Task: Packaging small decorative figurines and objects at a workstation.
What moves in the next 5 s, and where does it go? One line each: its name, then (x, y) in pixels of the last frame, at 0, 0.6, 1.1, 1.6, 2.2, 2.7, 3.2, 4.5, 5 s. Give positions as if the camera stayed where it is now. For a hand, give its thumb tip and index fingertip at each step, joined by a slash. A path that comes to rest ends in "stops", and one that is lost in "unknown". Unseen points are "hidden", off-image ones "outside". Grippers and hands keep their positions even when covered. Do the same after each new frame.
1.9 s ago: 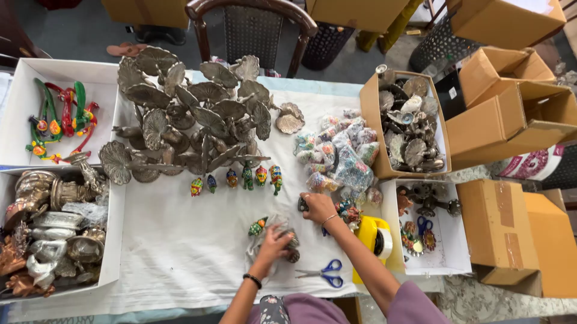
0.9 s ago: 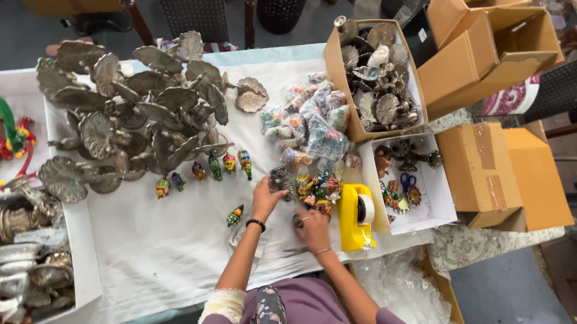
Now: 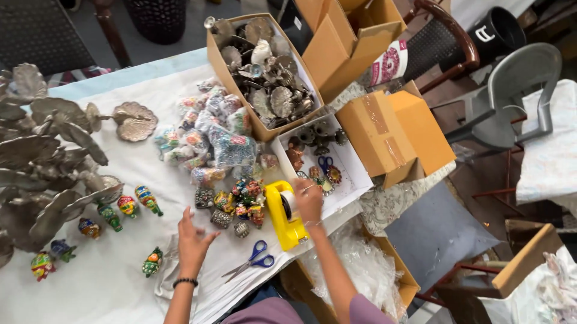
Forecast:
bunch of colorful painted figurines: (310, 191) (308, 201) (300, 186) (290, 189) (230, 194) stops
small blue-handled scissors: (325, 165) (325, 165) (325, 165) (325, 165) (325, 165) (325, 165) (325, 165) (317, 157) (316, 197)
left hand: (219, 235)/(188, 207) (220, 237)/(211, 241) (188, 222)/(203, 229) (189, 216)/(210, 216) (196, 207)/(208, 190) (211, 241)/(222, 227) (258, 291)/(265, 292) (220, 251)/(223, 257) (206, 263)/(207, 265)
right hand: (296, 185)/(294, 180) (313, 218)/(307, 190) (302, 203)/(298, 183) (296, 197)/(294, 176) (285, 180)/(279, 172) (330, 181)/(334, 174) (329, 180)/(334, 174) (316, 159)/(320, 147) (330, 191)/(327, 184)

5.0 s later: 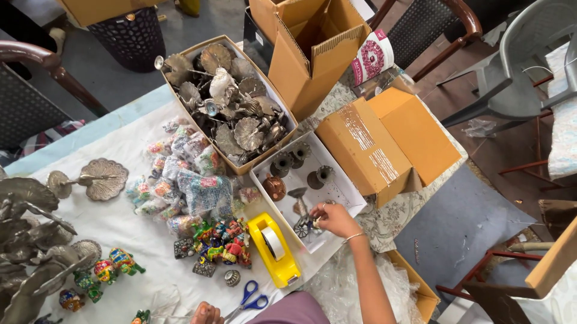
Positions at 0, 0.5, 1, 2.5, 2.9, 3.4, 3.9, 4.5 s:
small blue-handled scissors: (308, 221) (309, 212) (309, 212) (309, 212) (313, 192) (307, 210) stops
dark metal candle stand: (320, 176) (326, 159) (314, 161) stops
small silver wheel ornament: (302, 229) (302, 229) (302, 229) (301, 221) (308, 210) (267, 228) (245, 242) (233, 244)
small copper figurine: (298, 208) (298, 208) (298, 208) hidden (304, 215) (258, 237) (254, 229) hidden
left hand: (204, 306)/(205, 309) (200, 297)/(206, 298) (199, 311)/(200, 311) (207, 280)/(216, 281) (198, 273)/(210, 268) (249, 240)/(255, 229) (244, 240)/(249, 233) (220, 248)/(231, 237)
right hand: (318, 218)/(315, 211) (327, 159)/(326, 160) (305, 192)/(309, 191) (301, 227)/(295, 217) (302, 220)/(303, 209) (280, 220)/(276, 220) (277, 209)/(271, 208) (262, 207)/(261, 206)

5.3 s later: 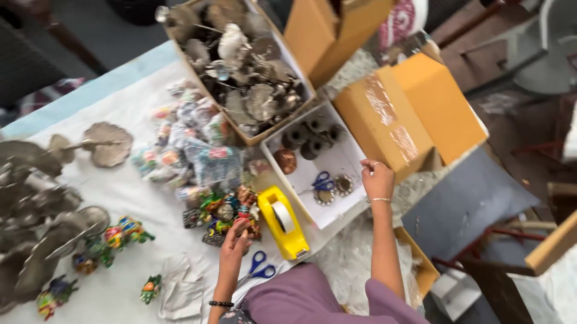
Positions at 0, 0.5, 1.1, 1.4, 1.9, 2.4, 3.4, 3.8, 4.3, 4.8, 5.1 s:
red beaded tealight holder: (343, 184) (353, 188) (324, 198) (324, 197) (324, 199) (323, 200) (326, 202) (327, 202) (327, 202) (325, 200) (325, 195)
left hand: (243, 233)/(244, 220) (220, 247)/(233, 239) outside outside outside (1, 174)/outside (22, 179)/(10, 197) (38, 179)/(37, 184) (29, 186)/(25, 186) (8, 176)/(4, 182) (140, 160)/(141, 163)
right hand: (363, 169)/(362, 163) (346, 197)/(359, 185) (316, 209)/(332, 197) (318, 208)/(331, 196) (318, 207)/(332, 200) (317, 208)/(332, 202) (317, 210)/(334, 204) (317, 210)/(334, 204) (319, 210)/(334, 204) (316, 207)/(332, 201) (314, 203)/(329, 198)

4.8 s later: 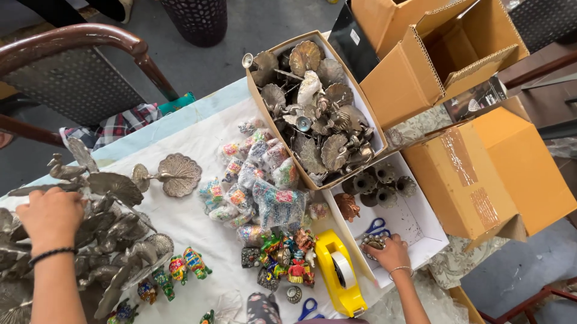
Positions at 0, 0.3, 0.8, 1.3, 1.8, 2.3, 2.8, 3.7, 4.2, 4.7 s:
blue beaded tealight holder: (372, 247) (372, 242) (377, 242) (374, 242) (370, 242) (370, 242) (370, 242) (356, 237) (370, 234) (361, 222)
red beaded tealight holder: (374, 242) (373, 237) (377, 237) (374, 237) (369, 237) hidden hidden (375, 243) (342, 268) (288, 282)
shiny white-silver figurine: (309, 88) (309, 88) (309, 88) (299, 75) (261, 117) (251, 164) (250, 170) stops
left hand: (77, 201)/(72, 207) (199, 195)/(199, 199) (316, 177)/(321, 172) (322, 180)/(319, 172) (319, 183)/(322, 166) (324, 182)/(326, 173) (320, 184)/(320, 175) (302, 295)/(303, 284) (301, 277)/(314, 264) (271, 268)/(286, 253)
right hand: (363, 248)/(379, 242) (361, 243)/(376, 238) (368, 236)/(383, 223) (287, 90)/(302, 67) (274, 117)/(264, 103) (265, 155)/(255, 152) (369, 234)/(367, 230) (360, 247)/(367, 231) (356, 247)/(355, 237) (365, 222)/(369, 212)

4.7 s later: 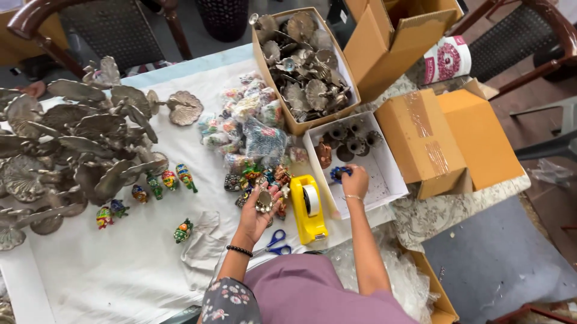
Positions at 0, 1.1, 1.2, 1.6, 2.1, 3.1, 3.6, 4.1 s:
blue beaded tealight holder: (340, 174) (262, 198) (254, 205) (188, 242) (83, 251) (33, 273) stops
red beaded tealight holder: (264, 201) (249, 209) (241, 217) (182, 258) (68, 263) (20, 309) stops
left hand: (251, 186)/(267, 181) (251, 202)/(251, 194) (244, 207)/(245, 199) (194, 241)/(195, 229) (105, 242)/(103, 237) (156, 287)/(139, 274) (174, 267)/(161, 254) outside
right hand: (343, 175)/(348, 166) (279, 195)/(279, 191) (271, 202)/(271, 198) (239, 224)/(237, 223) (235, 230)/(234, 230) (196, 278)/(189, 257) (207, 261)/(207, 256) (207, 265)/(205, 260)

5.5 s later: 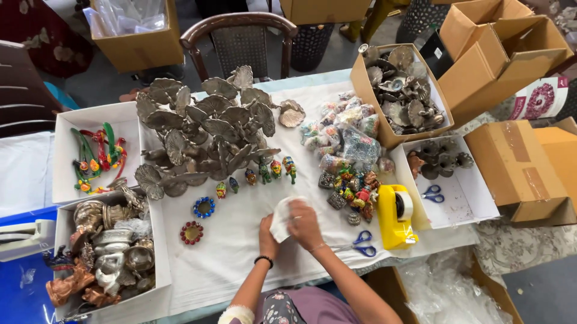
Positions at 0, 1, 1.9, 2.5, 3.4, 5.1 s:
white wiping cloth: (283, 220) (278, 216) (281, 207) (281, 206) (288, 200) (288, 208)
green painted figurine: hidden hidden hidden (282, 215) (276, 202) (279, 209)
left hand: (284, 227)/(278, 214) (284, 222)/(271, 201) (274, 213)/(276, 213) (275, 221)/(273, 210) (265, 203)/(276, 201) (283, 206)/(283, 207)
right hand: (295, 218)/(298, 211) (288, 218)/(279, 209) (283, 219)/(287, 215) (283, 213)/(286, 207) (278, 217)/(276, 207) (450, 284)/(418, 268)

